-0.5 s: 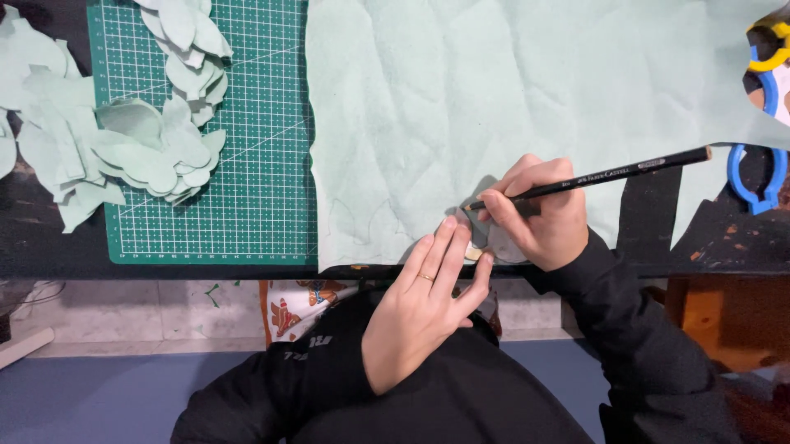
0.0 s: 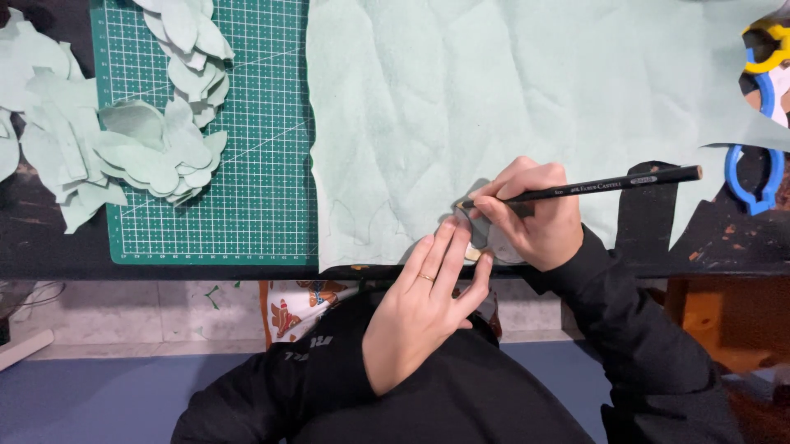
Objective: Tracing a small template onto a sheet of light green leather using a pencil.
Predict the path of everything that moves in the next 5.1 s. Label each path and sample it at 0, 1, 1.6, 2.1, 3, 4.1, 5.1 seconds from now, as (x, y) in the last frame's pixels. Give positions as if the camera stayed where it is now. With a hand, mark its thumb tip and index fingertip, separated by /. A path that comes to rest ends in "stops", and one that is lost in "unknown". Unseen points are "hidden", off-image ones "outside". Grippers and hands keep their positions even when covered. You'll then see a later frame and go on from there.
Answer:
black pencil: (580, 189) (545, 265) (618, 198) (607, 219) (610, 218) (623, 222) (631, 209)
left hand: (468, 326)/(485, 253) (497, 330)/(490, 255) (512, 322)/(501, 253) (511, 320)/(496, 253) (516, 315)/(496, 256) (523, 314)/(499, 250) (503, 321)/(500, 238)
right hand: (480, 202)/(510, 188) (510, 240)/(511, 222) (552, 214)/(560, 208) (511, 233)/(541, 225) (512, 225)/(542, 215) (525, 203)/(559, 199) (528, 222)/(556, 212)

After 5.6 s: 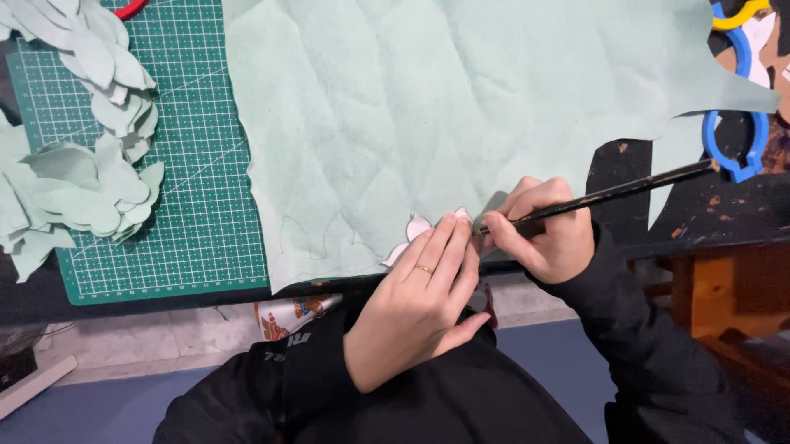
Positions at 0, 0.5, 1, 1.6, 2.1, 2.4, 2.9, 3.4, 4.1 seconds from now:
black pencil: (597, 197) (599, 185) (594, 182) (618, 174) (604, 215) (604, 218) (607, 223) (615, 222) (635, 188)
left hand: (481, 317)/(467, 238) (479, 317)/(468, 241) (481, 319)/(467, 243) (479, 317)/(469, 238) (475, 314)/(469, 239) (474, 312)/(470, 238) (470, 312)/(469, 237) (468, 310)/(479, 241) (444, 271)/(479, 231)
right hand: (490, 220)/(518, 208) (492, 204)/(519, 193) (485, 198)/(514, 187) (499, 189)/(524, 184) (499, 224)/(523, 215) (495, 226)/(519, 217) (500, 223)/(526, 219) (503, 222)/(534, 218) (519, 212)/(552, 201)

